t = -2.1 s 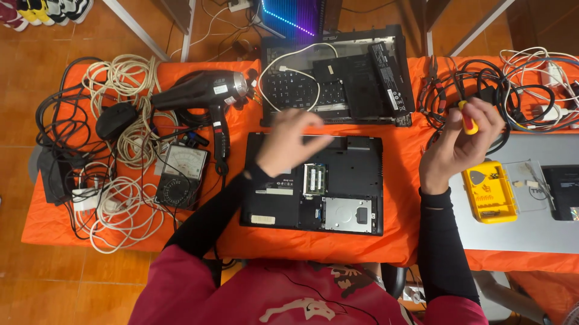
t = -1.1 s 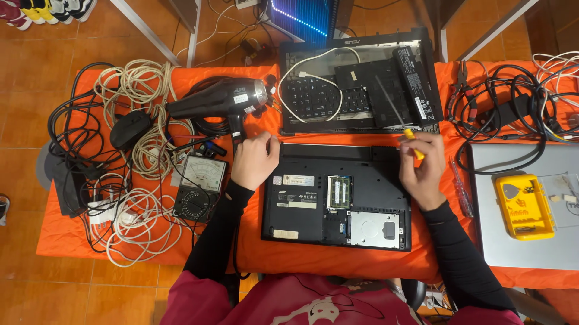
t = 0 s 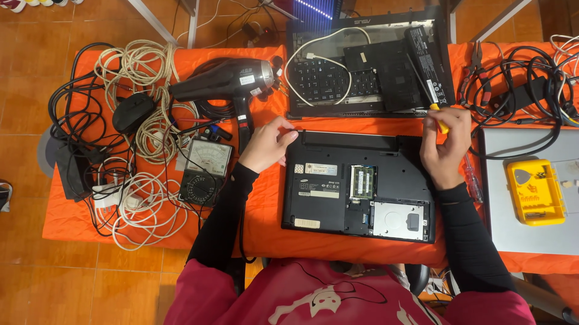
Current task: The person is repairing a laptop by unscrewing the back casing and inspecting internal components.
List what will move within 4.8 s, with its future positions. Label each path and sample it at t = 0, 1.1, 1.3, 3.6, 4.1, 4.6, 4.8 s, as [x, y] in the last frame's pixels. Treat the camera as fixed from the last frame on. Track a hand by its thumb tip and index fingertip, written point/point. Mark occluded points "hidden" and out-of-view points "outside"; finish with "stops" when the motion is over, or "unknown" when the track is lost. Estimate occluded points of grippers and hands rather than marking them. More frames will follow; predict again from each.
left hand: [296, 134]/[291, 131] [296, 133]/[280, 150] [294, 136]/[279, 153] [314, 177]/[300, 150] [314, 184]/[304, 154] stops

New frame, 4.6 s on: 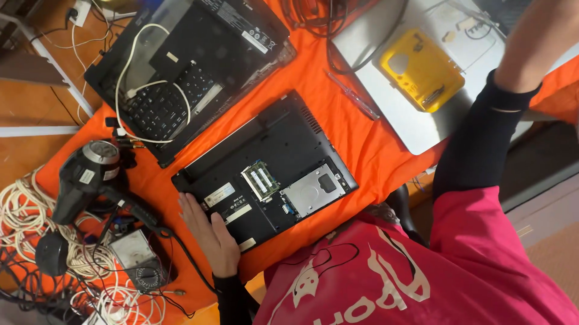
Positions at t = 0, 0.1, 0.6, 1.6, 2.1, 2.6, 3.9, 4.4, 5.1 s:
yellow-handled screwdriver: hidden hidden [453, 18] [459, 5] [459, 6] [461, 9] [372, 122] [377, 118] [370, 120]

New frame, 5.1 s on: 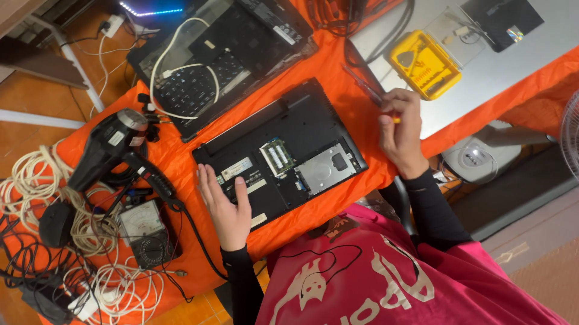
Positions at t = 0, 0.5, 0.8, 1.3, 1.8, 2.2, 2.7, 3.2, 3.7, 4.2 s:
yellow-handled screwdriver: [387, 107] [416, 112] [461, 108] [486, 96] [489, 96] [482, 92] [481, 89] [484, 88] [487, 90] [473, 90]
left hand: [240, 181]/[208, 166] [241, 179]/[209, 164] [243, 178]/[211, 163] [243, 179]/[211, 163] [244, 178]/[212, 163] [245, 178]/[213, 163] [247, 179]/[214, 163] [244, 180]/[212, 165] [233, 179]/[208, 169] [225, 161]/[225, 181]
right hand: [381, 115]/[388, 109] [411, 106]/[414, 103] [457, 108]/[457, 103] [509, 106]/[498, 103] [514, 105]/[500, 103] [506, 99]/[492, 99] [502, 98]/[489, 98] [505, 96]/[494, 95] [507, 106]/[492, 94] [492, 106]/[476, 93]

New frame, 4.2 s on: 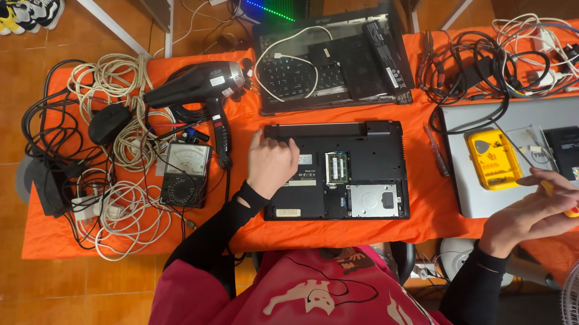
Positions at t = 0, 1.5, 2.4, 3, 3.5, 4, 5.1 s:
yellow-handled screwdriver: [545, 183] [398, 124] [347, 132] [325, 129] [324, 129] [319, 125] [283, 89]
left hand: [292, 142]/[279, 159] [279, 157]/[271, 121] [276, 153]/[269, 123] [276, 153]/[268, 123] [275, 153]/[268, 123] stops
right hand: [560, 203]/[543, 187] [425, 140]/[425, 127] [371, 137]/[368, 130] [341, 130]/[341, 127] [340, 128]/[339, 125] [333, 121]/[334, 120] [274, 99]/[275, 74]

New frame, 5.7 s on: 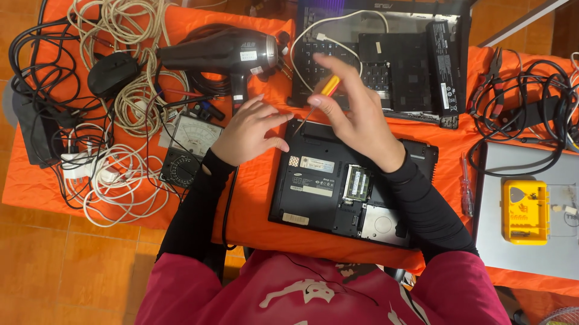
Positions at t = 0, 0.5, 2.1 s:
yellow-handled screwdriver: [324, 94] [355, 78] [367, 67]
right hand: [311, 101]/[320, 59] [351, 74]/[373, 44] [380, 69]/[387, 51]

